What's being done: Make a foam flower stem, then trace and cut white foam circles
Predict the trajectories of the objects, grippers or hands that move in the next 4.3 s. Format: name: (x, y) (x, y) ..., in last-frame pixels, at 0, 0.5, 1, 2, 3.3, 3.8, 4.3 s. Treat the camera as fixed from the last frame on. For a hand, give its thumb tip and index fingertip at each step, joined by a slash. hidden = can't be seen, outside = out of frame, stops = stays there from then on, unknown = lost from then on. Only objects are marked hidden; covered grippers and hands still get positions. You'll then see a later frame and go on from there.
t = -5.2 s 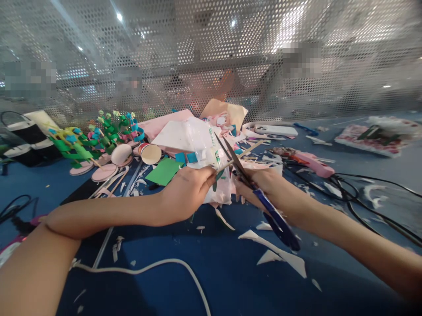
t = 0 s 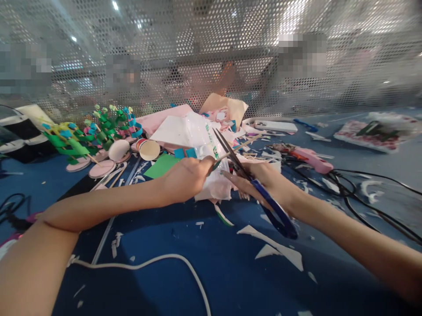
thin wooden stick: (226, 156) (230, 157) (230, 165) (228, 145) (232, 156) (230, 156) (238, 157)
left hand: (204, 169)/(207, 167) (207, 171)/(208, 169) (207, 184)/(212, 173) (203, 159)/(209, 147) (210, 163)/(212, 171) (208, 167)/(216, 168) (214, 171)/(221, 172)
right hand: (228, 177)/(239, 186) (227, 180)/(242, 187) (230, 183)/(241, 191) (231, 173)/(241, 185) (237, 178)/(246, 187) unknown

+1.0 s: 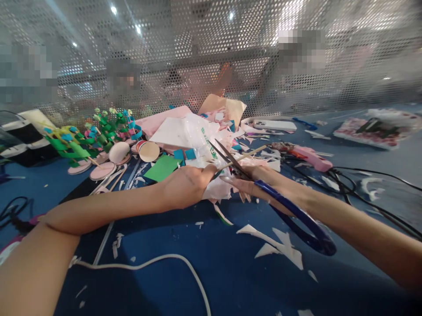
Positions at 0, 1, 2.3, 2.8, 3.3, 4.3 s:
blue-handled scissors: (256, 183) (248, 174) (253, 178) (255, 180) (257, 182) (246, 187)
thin wooden stick: (228, 165) (225, 145) (229, 156) (227, 156) (236, 156) (234, 160)
left hand: (206, 184)/(211, 173) (201, 160)/(207, 147) (208, 163)/(210, 171) (206, 167)/(214, 168) (211, 171)/(219, 172) (218, 176)/(219, 176)
right hand: (228, 183)/(239, 190) (229, 173)/(240, 185) (235, 178)/(244, 186) unknown

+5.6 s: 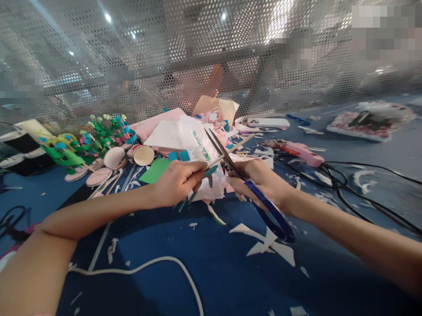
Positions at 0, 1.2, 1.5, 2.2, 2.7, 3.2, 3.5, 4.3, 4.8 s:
blue-handled scissors: (246, 179) (237, 170) (244, 160) (243, 163) (233, 160) (232, 159) (234, 157) (235, 165) (237, 168)
thin wooden stick: (223, 157) (217, 148) (222, 145) (225, 142) (218, 146) (213, 152) (214, 151) (220, 151) (223, 152)
left hand: (206, 172)/(199, 186) (199, 164)/(205, 170) (206, 157)/(210, 164) (210, 154)/(215, 163) (208, 158)/(203, 174) (206, 159)/(206, 171) (207, 159)/(207, 170) (209, 165)/(213, 169) (207, 167)/(212, 171)
right hand: (229, 182)/(235, 187) (223, 176)/(235, 183) (228, 168)/(244, 184) (233, 164)/(243, 175) (231, 161)/(243, 158) (228, 161)/(241, 159) (223, 160)/(244, 154) (217, 169)/(230, 158) (218, 172)/(234, 169)

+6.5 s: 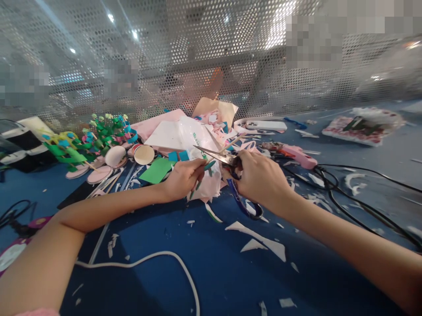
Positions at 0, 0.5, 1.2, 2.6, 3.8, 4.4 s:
blue-handled scissors: (233, 167) (235, 171) (241, 176) (259, 151) (235, 165) (237, 164)
thin wooden stick: (217, 156) (218, 157) (219, 158) (201, 152) (200, 162) (197, 155)
left hand: (202, 167)/(206, 175) (202, 170)/(202, 178) (202, 168)/(203, 177) (203, 161)/(201, 162) (202, 166)/(202, 163) (200, 161)/(202, 150)
right hand: (224, 166)/(236, 166) (229, 172)/(235, 174) (227, 177)/(236, 184) (234, 143)/(246, 162) (225, 165)/(240, 168) (224, 164)/(241, 167)

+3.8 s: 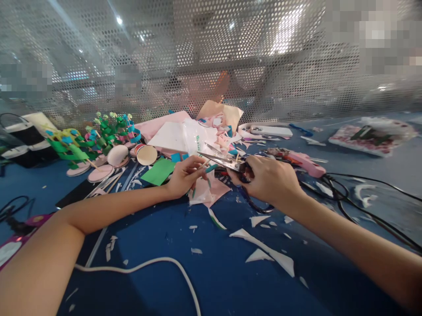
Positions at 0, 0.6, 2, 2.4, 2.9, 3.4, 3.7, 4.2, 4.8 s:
blue-handled scissors: (241, 169) (243, 168) (239, 167) (232, 172) (232, 171) (234, 179) stops
thin wooden stick: (205, 165) (202, 157) (217, 172) (230, 225) (231, 219) (226, 208) (221, 188) (213, 168) (206, 160)
pink hot glue gun: (302, 162) (302, 162) (302, 162) (302, 162) (302, 162) (298, 159) (295, 157) (304, 122) (260, 147)
left hand: (207, 170)/(206, 166) (205, 164)/(208, 153) (214, 178)/(214, 182) (223, 217)/(221, 223) (221, 207)/(217, 213) (217, 201)/(218, 199) (213, 189)/(217, 188) (210, 174)/(210, 177) (208, 165)/(205, 170)
right hand: (231, 170)/(246, 173) (229, 168)/(247, 173) (232, 173)/(242, 167) (228, 179)/(237, 171) (229, 177)/(238, 170) (266, 152)/(285, 140) (282, 159)/(299, 159) (291, 136)/(308, 129) (244, 160)/(268, 160)

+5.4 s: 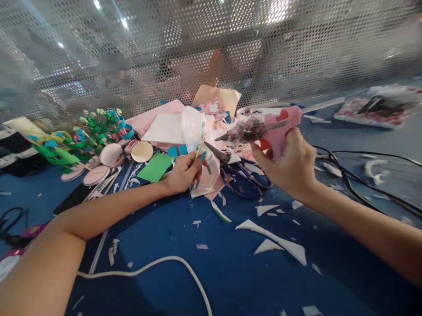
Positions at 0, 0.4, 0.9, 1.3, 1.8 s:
thin wooden stick: (198, 152) (192, 162) (190, 159) (191, 164) (195, 174)
pink hot glue gun: (269, 129) (271, 130) (269, 130) (271, 130) (286, 121)
left hand: (206, 156)/(205, 165) (194, 141)/(208, 153) (188, 138)/(206, 143) (202, 165)/(216, 154) (207, 164)/(219, 153)
right hand: (255, 147)/(280, 144) (254, 146)/(284, 144) (254, 146)/(281, 147) (255, 145)/(282, 147) (266, 136)/(291, 141)

